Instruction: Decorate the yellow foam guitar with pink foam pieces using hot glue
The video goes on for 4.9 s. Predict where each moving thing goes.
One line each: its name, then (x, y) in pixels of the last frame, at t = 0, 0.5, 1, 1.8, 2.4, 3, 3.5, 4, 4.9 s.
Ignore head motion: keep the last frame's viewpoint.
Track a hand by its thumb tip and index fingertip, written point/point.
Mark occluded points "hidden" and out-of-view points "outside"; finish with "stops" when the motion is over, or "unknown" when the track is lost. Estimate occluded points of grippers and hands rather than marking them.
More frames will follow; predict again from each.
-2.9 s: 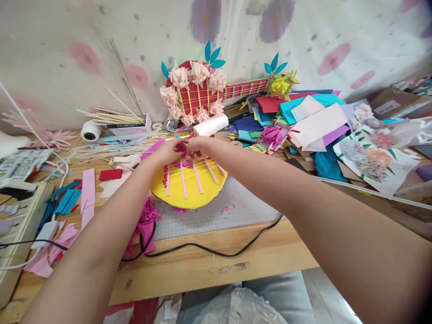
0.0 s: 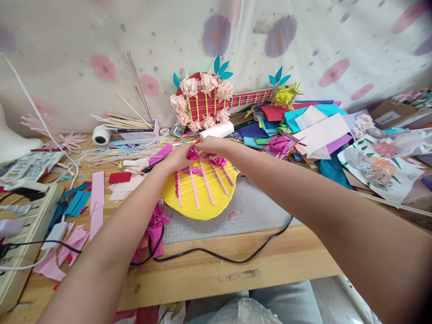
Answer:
small pink foam piece: (187, 171) (187, 171) (187, 171) (187, 171) (187, 171) (187, 171) (187, 171) (186, 170) (224, 190)
left hand: (193, 161)/(197, 150) (192, 161)/(199, 147) (191, 160)/(198, 145) (195, 159)/(201, 146) (178, 152)/(178, 154) (178, 164)/(174, 165) (185, 170)/(180, 169) (184, 169)/(181, 168) (225, 189)/(216, 181)
right hand: (195, 151)/(196, 152) (199, 153)/(198, 150) (198, 152)/(197, 150) (202, 154)/(203, 149) (238, 186)/(238, 187) (247, 192)/(242, 188) (245, 193)/(239, 188) (245, 194)/(240, 189) (222, 193)/(223, 177)

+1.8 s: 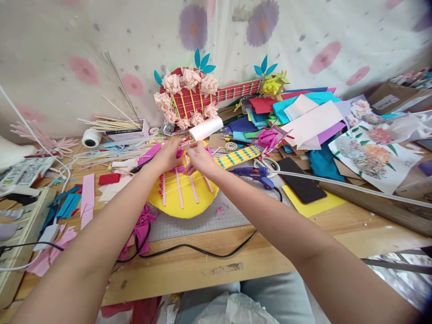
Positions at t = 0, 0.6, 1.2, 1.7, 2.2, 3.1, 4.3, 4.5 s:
small pink foam piece: (172, 170) (172, 170) (172, 170) (172, 170) (172, 169) (203, 188) (216, 182) (227, 175)
left hand: (182, 158)/(187, 144) (161, 152)/(163, 154) (162, 164)/(160, 165) (171, 170)/(167, 168) (170, 168)/(167, 167) (206, 186)/(195, 178) (214, 175)/(213, 178) (226, 168)/(227, 173)
right hand: (185, 152)/(187, 147) (221, 182)/(223, 183) (232, 188)/(228, 184) (231, 189)/(226, 184) (231, 189)/(226, 186) (202, 190)/(205, 175) (282, 185)/(287, 189) (270, 167)/(269, 166)

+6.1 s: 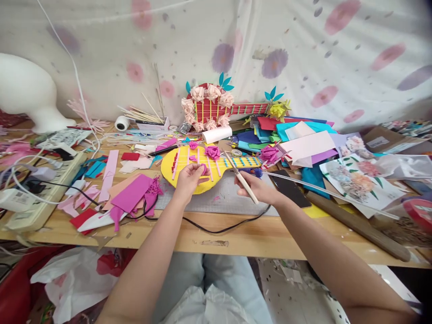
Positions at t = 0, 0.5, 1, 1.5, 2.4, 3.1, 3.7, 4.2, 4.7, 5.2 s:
white-handled scissors: (238, 175) (205, 176) (193, 173) (183, 172) (189, 150) (202, 148) (196, 158) (192, 159) (192, 162) (191, 164)
small pink foam piece: (205, 169) (189, 173) (174, 171) (161, 172) (182, 170) (186, 161) (178, 152) (178, 155) (179, 158) (175, 162)
left hand: (208, 165)/(204, 169) (192, 170)/(188, 171) (177, 169)/(174, 170) (163, 169)/(161, 170) (186, 170)/(182, 169) (186, 157)/(184, 158) (181, 151)/(177, 153) (179, 155)/(178, 155) (179, 159)/(178, 157) (177, 163)/(177, 161)
right hand: (234, 193)/(236, 186) (204, 194)/(214, 183) (194, 190)/(203, 180) (180, 182)/(193, 177) (184, 172)/(190, 162) (184, 154)/(195, 157) (190, 169)/(203, 175) (187, 166)/(199, 175) (190, 170)/(200, 175) (190, 174)/(201, 176)

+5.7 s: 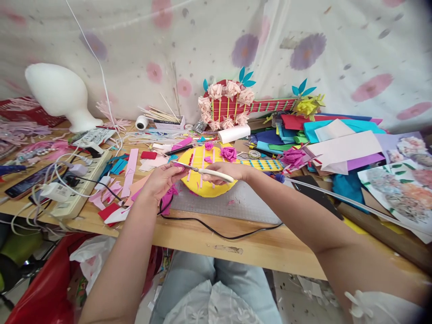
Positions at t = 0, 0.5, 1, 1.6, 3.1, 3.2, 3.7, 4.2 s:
white-handled scissors: (201, 171) (190, 161) (200, 150) (214, 169) (214, 170) (213, 169) (202, 149) (208, 146)
small pink foam piece: (182, 167) (172, 167) (187, 171) (191, 166) (189, 167) (188, 167) (191, 166) (198, 165)
left hand: (184, 169)/(183, 167) (176, 171)/(173, 169) (192, 172)/(188, 171) (196, 171)/(192, 168) (196, 173)/(192, 167) (194, 173)/(190, 168) (195, 169)/(192, 167) (202, 167)/(196, 166)
right hand: (199, 181)/(211, 180) (187, 172)/(199, 174) (187, 171)/(196, 163) (211, 184)/(222, 174) (211, 182)/(225, 175) (210, 180)/(225, 174) (191, 175)/(201, 161) (196, 168)/(205, 156)

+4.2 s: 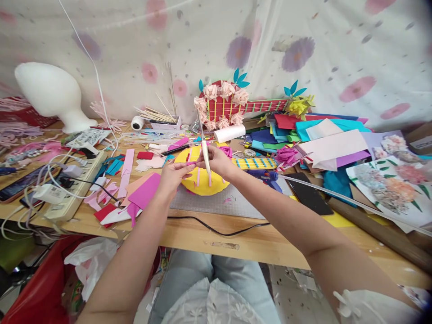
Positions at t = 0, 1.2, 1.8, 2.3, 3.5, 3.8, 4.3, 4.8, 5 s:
white-handled scissors: (205, 145) (220, 166) (219, 168) (217, 168) (204, 152) (206, 161) (218, 151) (219, 147) (221, 149)
small pink foam piece: (195, 164) (198, 163) (196, 164) (194, 165) (195, 167) (202, 173) (207, 170) (207, 165) (207, 164)
left hand: (198, 166)/(193, 165) (201, 164)/(198, 163) (201, 165)/(199, 164) (199, 167)/(196, 164) (192, 172)/(193, 162) (203, 176)/(205, 174) (201, 176)/(203, 175) (209, 169)/(206, 167) (212, 167)/(206, 166)
right hand: (192, 167)/(201, 155) (216, 179)/(226, 170) (216, 178)/(228, 171) (214, 175)/(227, 171) (194, 173)/(202, 165) (206, 180)/(205, 172) (209, 178)/(215, 166) (205, 169)/(215, 160) (205, 167)/(216, 161)

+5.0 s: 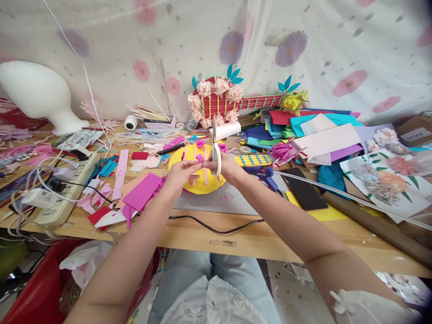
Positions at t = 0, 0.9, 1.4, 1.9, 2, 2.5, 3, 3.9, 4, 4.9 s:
white-handled scissors: (215, 147) (210, 167) (213, 169) (214, 169) (213, 169) (193, 163) (195, 152) (213, 162) (221, 170) (232, 195)
small pink foam piece: (202, 163) (194, 156) (199, 159) (197, 161) (195, 162) (170, 168) (182, 169) (199, 176) (191, 167) (199, 157)
left hand: (207, 165)/(201, 165) (198, 158)/(194, 160) (199, 161)/(197, 162) (197, 163)/(196, 164) (196, 163)/(194, 165) (174, 169)/(171, 169) (187, 172)/(181, 171) (203, 175)/(191, 166) (194, 167)/(180, 161) (203, 156)/(191, 155)
right hand: (200, 165)/(210, 159) (205, 177)/(217, 182) (209, 176)/(220, 181) (211, 179)/(223, 180) (210, 179)/(222, 179) (190, 175)/(203, 175) (181, 176)/(192, 166) (209, 182)/(216, 176) (217, 184)/(224, 181) (268, 190)/(272, 193)

